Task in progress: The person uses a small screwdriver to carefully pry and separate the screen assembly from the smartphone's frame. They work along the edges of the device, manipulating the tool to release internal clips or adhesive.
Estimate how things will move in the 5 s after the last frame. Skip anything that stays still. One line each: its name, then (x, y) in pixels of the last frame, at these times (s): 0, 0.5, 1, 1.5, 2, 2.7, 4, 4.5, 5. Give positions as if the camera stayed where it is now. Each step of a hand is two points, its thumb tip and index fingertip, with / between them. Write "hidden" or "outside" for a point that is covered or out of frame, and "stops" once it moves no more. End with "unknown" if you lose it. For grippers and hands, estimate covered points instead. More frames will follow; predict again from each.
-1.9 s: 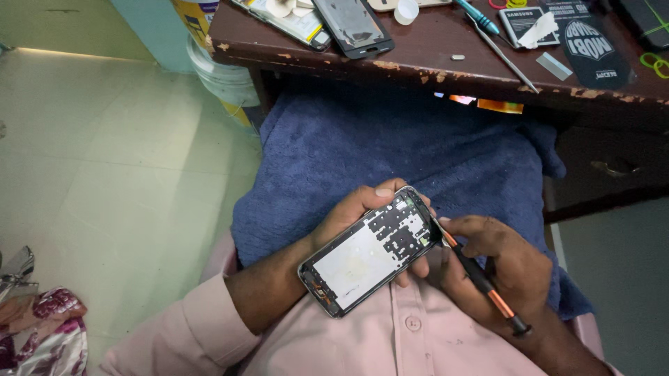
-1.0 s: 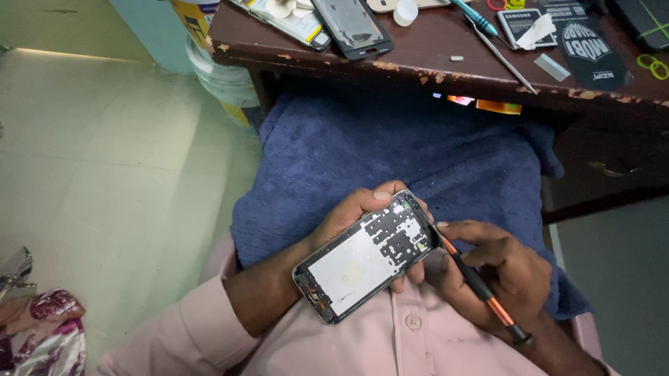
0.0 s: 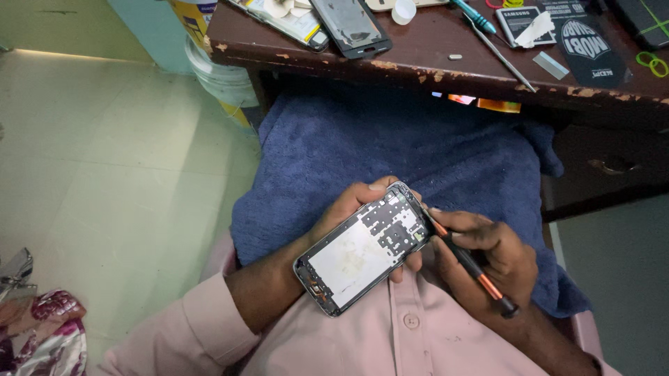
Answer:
opened smartphone frame: (362, 249) (362, 253) (363, 254) (366, 257) (363, 257) stops
black and orange screwdriver: (469, 262) (471, 271) (467, 268) (476, 280) (469, 274) (470, 278) (466, 278) (471, 276) (470, 281)
left hand: (377, 187)/(412, 195) (378, 189)/(415, 199) (383, 193)/(413, 200) (383, 195)/(418, 202) (384, 195)/(413, 202) (385, 195)/(416, 204) (386, 200)/(413, 208) stops
right hand: (438, 242)/(459, 234) (438, 247)/(466, 244) (434, 242)/(461, 242) (437, 248)/(471, 248) (434, 246)/(459, 248) (435, 249)/(467, 249) (429, 247)/(458, 249) (432, 250)/(464, 248) (433, 250)/(466, 250)

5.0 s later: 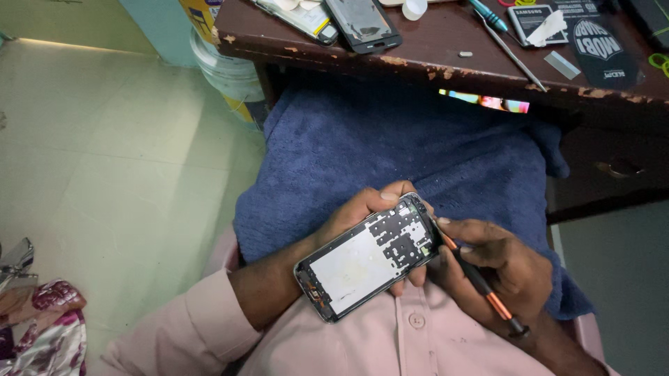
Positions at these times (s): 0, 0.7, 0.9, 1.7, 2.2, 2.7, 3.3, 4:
opened smartphone frame: (367, 257) (367, 260) (369, 259) (370, 263) (376, 263) (387, 273) (389, 275) (380, 264)
black and orange screwdriver: (477, 279) (467, 271) (472, 277) (469, 273) (483, 261) (504, 253) (488, 259) (508, 279)
left hand: (391, 197)/(417, 207) (395, 200)/(418, 207) (395, 198)/(417, 210) (397, 203)/(421, 214) (412, 204)/(428, 228) (434, 221)/(436, 237) (443, 224)/(440, 239) (420, 209)/(434, 224)
right hand: (439, 247)/(473, 247) (434, 245)/(463, 245) (435, 246)/(470, 248) (432, 244)/(464, 242) (454, 229)/(458, 214) (453, 238)/(453, 231) (452, 233)/(464, 236) (474, 253)/(475, 256)

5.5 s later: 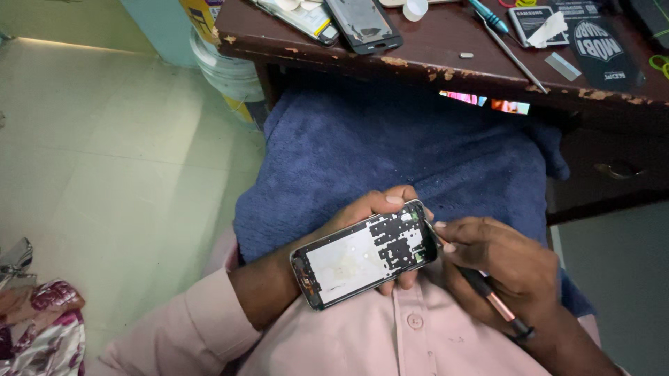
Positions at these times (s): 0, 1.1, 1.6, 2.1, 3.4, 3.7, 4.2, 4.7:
opened smartphone frame: (364, 255) (365, 256) (365, 256) (366, 255) (381, 270) (377, 266) (372, 262) (369, 258)
black and orange screwdriver: (478, 281) (486, 271) (481, 269) (473, 274) (454, 262) (468, 258) (491, 255) (542, 255)
left hand: (399, 201)/(421, 210) (399, 199)/(423, 209) (398, 201)/(423, 210) (398, 196)/(425, 210) (423, 215)/(426, 227) (418, 213)/(426, 225) (413, 212)/(427, 226) (406, 207)/(424, 224)
right hand: (440, 258)/(455, 252) (445, 256)/(470, 249) (436, 256)/(466, 245) (434, 248)/(463, 243) (433, 241)/(444, 228) (441, 233)/(446, 231) (453, 234)/(451, 244) (501, 236)/(494, 246)

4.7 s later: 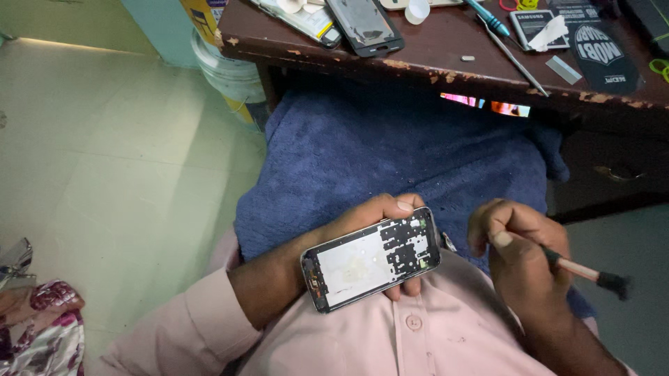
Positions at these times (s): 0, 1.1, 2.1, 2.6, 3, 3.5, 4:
black and orange screwdriver: (544, 256) (476, 280) (469, 279) (466, 278) (466, 273) (477, 277) (473, 279)
left hand: (407, 208)/(425, 224) (399, 203)/(416, 214) stops
right hand: (502, 237)/(495, 246) (430, 255)/(455, 245) (432, 248)/(455, 241) (428, 248)/(450, 242) (423, 248)/(446, 235) (437, 246)/(465, 247) (432, 249)/(462, 248)

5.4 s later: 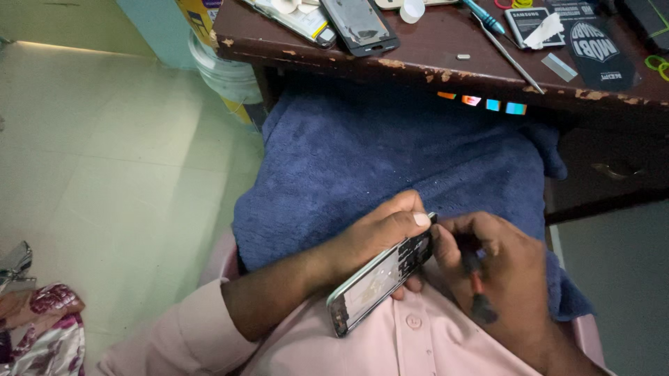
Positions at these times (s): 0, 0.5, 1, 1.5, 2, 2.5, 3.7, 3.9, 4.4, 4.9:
opened smartphone frame: (382, 274) (382, 271) (371, 260) (368, 256) (368, 255) (364, 253) stops
black and orange screwdriver: (471, 267) (463, 249) (494, 265) (526, 284) (481, 272) (465, 273) (471, 275) (468, 273) (473, 278) (466, 273)
left hand: (425, 215)/(423, 229) (423, 214)/(424, 226) (405, 204)/(420, 216) (396, 202)/(426, 216) (397, 200)/(416, 211) (394, 198)/(409, 206) (398, 202)/(413, 212) stops
right hand: (437, 233)/(447, 236) (441, 220)/(443, 221) (461, 228)/(455, 237) (494, 235)/(477, 251) (442, 249)/(467, 234) (430, 253)/(446, 242) (428, 252)/(451, 245) (430, 249)/(448, 244) (428, 249)/(456, 246) (428, 248)/(448, 244)

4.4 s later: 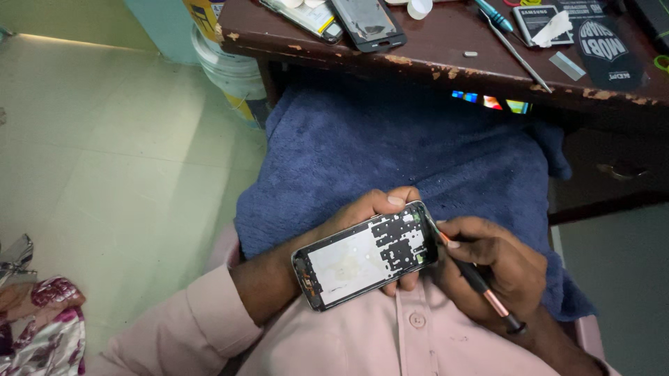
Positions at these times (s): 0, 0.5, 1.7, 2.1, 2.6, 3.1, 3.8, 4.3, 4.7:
opened smartphone frame: (365, 256) (362, 255) (364, 256) (365, 255) (375, 265) (375, 267) (374, 264) (372, 262) (371, 259)
black and orange screwdriver: (475, 278) (468, 273) (472, 277) (476, 273) (466, 265) (441, 259) (471, 252) (494, 246) (511, 244)
left hand: (398, 202)/(417, 211) (398, 201)/(415, 212) (399, 203)/(416, 211) (398, 200)/(415, 212) (413, 208)/(418, 222) (419, 214)/(422, 227) (414, 213)/(424, 230) (413, 206)/(428, 244) (409, 205)/(428, 242)
right hand: (430, 249)/(457, 246) (430, 248)/(450, 244) (429, 247)/(451, 244) (437, 244)/(459, 241) (432, 230)/(439, 215) (429, 258)/(440, 229) (442, 230)/(447, 231) (451, 230)/(450, 235) (462, 225)/(460, 232)

